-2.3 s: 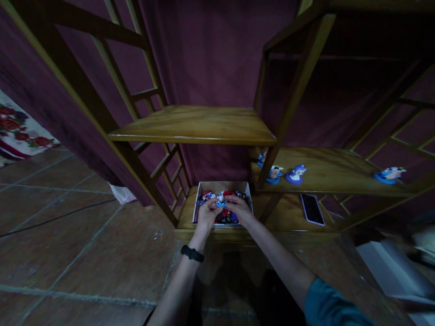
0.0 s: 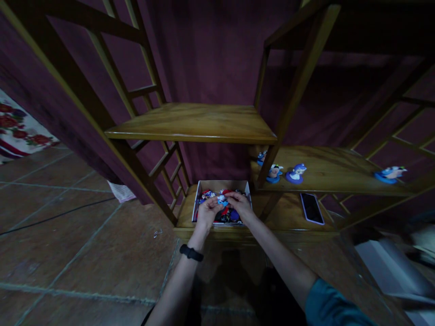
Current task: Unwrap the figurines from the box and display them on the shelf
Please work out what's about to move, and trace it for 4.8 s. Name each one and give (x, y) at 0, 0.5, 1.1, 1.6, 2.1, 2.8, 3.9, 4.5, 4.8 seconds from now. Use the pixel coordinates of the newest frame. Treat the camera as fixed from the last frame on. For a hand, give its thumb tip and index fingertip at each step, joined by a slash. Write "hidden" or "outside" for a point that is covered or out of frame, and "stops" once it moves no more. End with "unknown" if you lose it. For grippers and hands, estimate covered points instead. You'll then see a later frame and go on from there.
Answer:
white figurine with blue base: (222, 200) (223, 202) (222, 201) (229, 217) (254, 259) (297, 288) (298, 287) (296, 272) (293, 271)
left hand: (225, 206)/(221, 198) (225, 207)/(221, 200) (224, 208)/(220, 200) (234, 230)/(227, 217) (262, 279)/(250, 255) (315, 318)/(287, 282) (320, 316)/(295, 282) (312, 295)/(291, 266) (308, 291)/(288, 263)
right hand: (227, 198)/(225, 196) (227, 199)/(227, 198) (227, 203)/(227, 199) (240, 228)/(235, 217) (273, 277)/(264, 254) (324, 316)/(302, 281) (325, 307)/(303, 278) (316, 282)/(298, 265) (314, 280)/(296, 264)

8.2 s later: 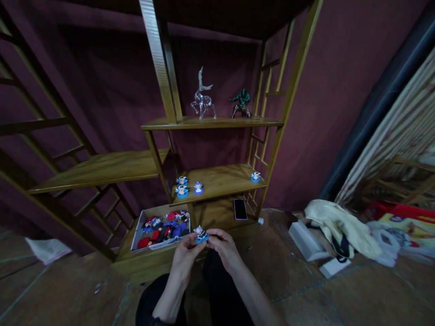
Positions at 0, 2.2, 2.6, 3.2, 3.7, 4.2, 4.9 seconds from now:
white figurine with blue base: (201, 235) (247, 167) stops
left hand: (206, 242)/(202, 234) (249, 172)/(248, 166) unknown

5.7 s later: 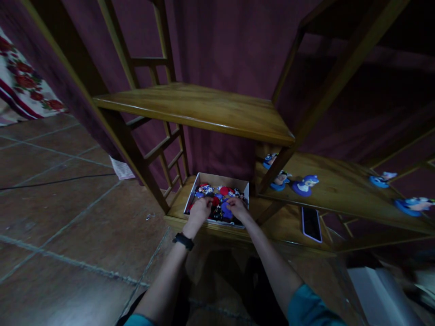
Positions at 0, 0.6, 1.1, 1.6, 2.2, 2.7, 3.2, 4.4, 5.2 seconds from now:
purple and white figurine with purple base: hidden (212, 197) (205, 195) (205, 195) (211, 196) (214, 194) (221, 196) (224, 198) (225, 199)
left hand: (211, 204)/(214, 201) (214, 199)/(211, 197) (203, 196)/(202, 194) (204, 197)/(203, 194) (211, 198)/(209, 193) (211, 198)/(210, 193) (218, 199)/(217, 195) (221, 202)/(219, 198) (220, 203)/(218, 199)
right hand: (228, 206)/(227, 203) (230, 198)/(228, 197) (231, 204)/(225, 198) (230, 204)/(226, 201) (230, 211)/(226, 203) (227, 198)/(224, 193) (229, 197)/(227, 200) (228, 199)/(227, 193) (228, 201)/(225, 194)

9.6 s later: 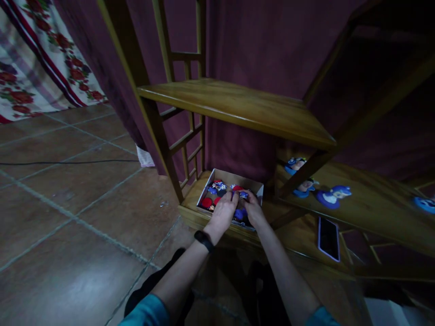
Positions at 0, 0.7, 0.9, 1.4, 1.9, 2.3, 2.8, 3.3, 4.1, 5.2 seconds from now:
purple and white figurine with purple base: (243, 195) (243, 197) (237, 196) (235, 196) (232, 194) (233, 194) (233, 196) (231, 196) (232, 193) (235, 197)
left hand: (234, 205)/(240, 194) (235, 207)/(240, 197) (237, 205)/(237, 196) (237, 203)/(234, 196) (233, 200)/(230, 194) (228, 197)/(230, 195) (229, 198)/(229, 195) (228, 199)/(228, 196) (228, 196)/(228, 192) (232, 202)/(231, 196)

